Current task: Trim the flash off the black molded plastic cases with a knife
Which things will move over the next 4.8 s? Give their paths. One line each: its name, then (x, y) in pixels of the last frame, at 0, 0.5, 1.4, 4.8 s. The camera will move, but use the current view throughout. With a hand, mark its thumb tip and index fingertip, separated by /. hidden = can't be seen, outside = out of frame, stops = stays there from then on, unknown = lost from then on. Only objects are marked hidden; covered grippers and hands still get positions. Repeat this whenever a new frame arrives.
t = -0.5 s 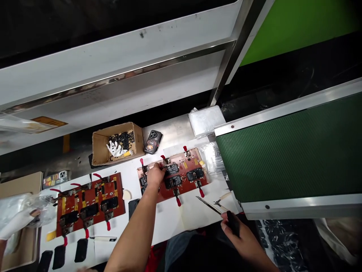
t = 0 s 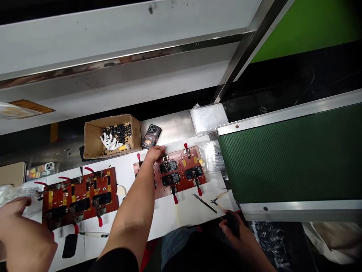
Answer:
black molded plastic case: (232, 224) (215, 200) (192, 159) (189, 165)
left hand: (166, 146)/(164, 150) (207, 192)/(204, 188) (187, 157)/(180, 157) unknown
right hand: (225, 224)/(223, 215) (220, 196)/(207, 197) (240, 228)/(232, 223) unknown

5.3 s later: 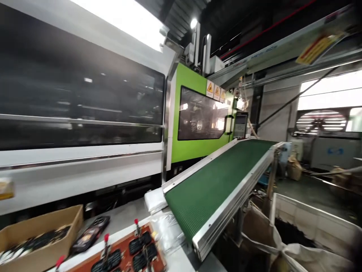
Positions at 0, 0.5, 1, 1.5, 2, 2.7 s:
black molded plastic case: (145, 257) (145, 257) (145, 257) (145, 257) outside outside

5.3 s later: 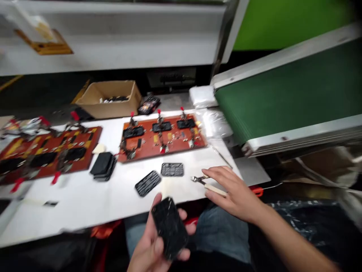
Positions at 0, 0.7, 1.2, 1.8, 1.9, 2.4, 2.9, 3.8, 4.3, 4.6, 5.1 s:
black molded plastic case: (170, 227) (142, 247) (138, 232) (17, 90) (16, 31) (116, 194) (142, 180) stops
black molded plastic case: (148, 183) (148, 183) (148, 183) (148, 183) (148, 183) (148, 183) (179, 178) (143, 237) (135, 241) (134, 240) (143, 199)
cream-handled flush cutters: (208, 184) (160, 236) (182, 213) (175, 179) (175, 177) (178, 177) (200, 178) (164, 226) (154, 233) (177, 206) (200, 179)
left hand: (159, 237)/(155, 201) (127, 264)/(135, 212) (125, 234)/(132, 205) (83, 93)/outside (66, 51)/outside (124, 190)/(117, 186) (149, 180)/(134, 171) (135, 258)/(140, 198) (93, 172)/(96, 160) (112, 166)/(116, 160) (150, 205)/(143, 184)
right hand: (206, 191)/(200, 173) (153, 263)/(148, 241) (178, 222)/(175, 207) (179, 177)/(173, 169) (178, 177)/(174, 170) (178, 177)/(176, 168) (195, 183)/(195, 173) (160, 258)/(152, 237) (141, 259)/(154, 253) (151, 258)/(159, 258) (201, 175)/(198, 164)

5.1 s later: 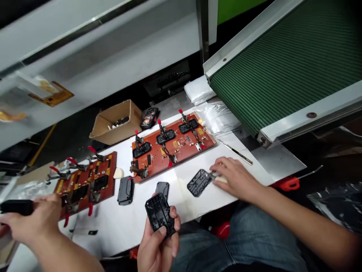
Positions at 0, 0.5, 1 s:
black molded plastic case: (160, 215) (10, 97) (174, 202)
black molded plastic case: (199, 183) (199, 183) (193, 175)
cream-handled flush cutters: (218, 177) (202, 184) (206, 179)
left hand: (167, 222)/(159, 198) (30, 88)/outside (174, 204)/(164, 193)
right hand: (217, 176)/(211, 164) (201, 186)/(194, 179) (200, 183)/(198, 174)

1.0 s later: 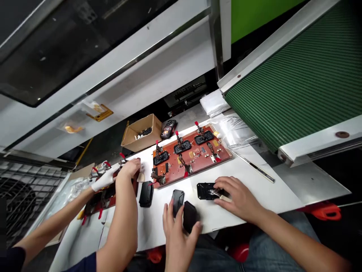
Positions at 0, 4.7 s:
black molded plastic case: (190, 217) (189, 207)
black molded plastic case: (208, 191) (196, 249)
cream-handled flush cutters: (222, 196) (254, 192)
left hand: (190, 219)/(181, 206) (207, 268)/(196, 228)

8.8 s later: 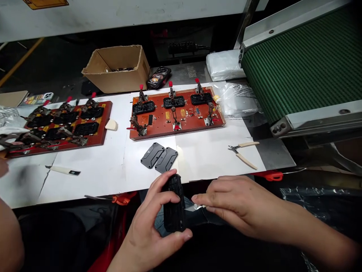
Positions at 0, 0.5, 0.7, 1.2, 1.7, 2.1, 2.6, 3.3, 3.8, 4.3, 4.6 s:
black molded plastic case: (174, 204) (176, 206) (176, 207) (180, 211) (195, 239) (172, 203) (169, 199) (180, 205) (184, 212) (187, 212) (188, 217)
slim metal trimming knife: (199, 206) (201, 205) (202, 204) (205, 198) (206, 173) (201, 205) (197, 223) (208, 181) (196, 183) (212, 187) (224, 180)
left hand: (186, 227)/(178, 204) (188, 229)/(181, 205) (187, 229)/(181, 206) (189, 236)/(185, 210) outside/(198, 232) (185, 225)/(175, 203) (179, 214)/(176, 204) (192, 223)/(188, 203) (195, 231)/(192, 211) (199, 234)/(196, 212) (204, 245)/(200, 216)
right hand: (210, 206)/(192, 202) (213, 202)/(196, 201) (214, 203)/(196, 202) (215, 197)/(199, 193) (219, 178)/(202, 171) (210, 208)/(188, 197) (204, 223)/(180, 211) (207, 188)/(201, 188) (208, 189)/(190, 178) (206, 196)/(196, 185) (212, 185)/(210, 187)

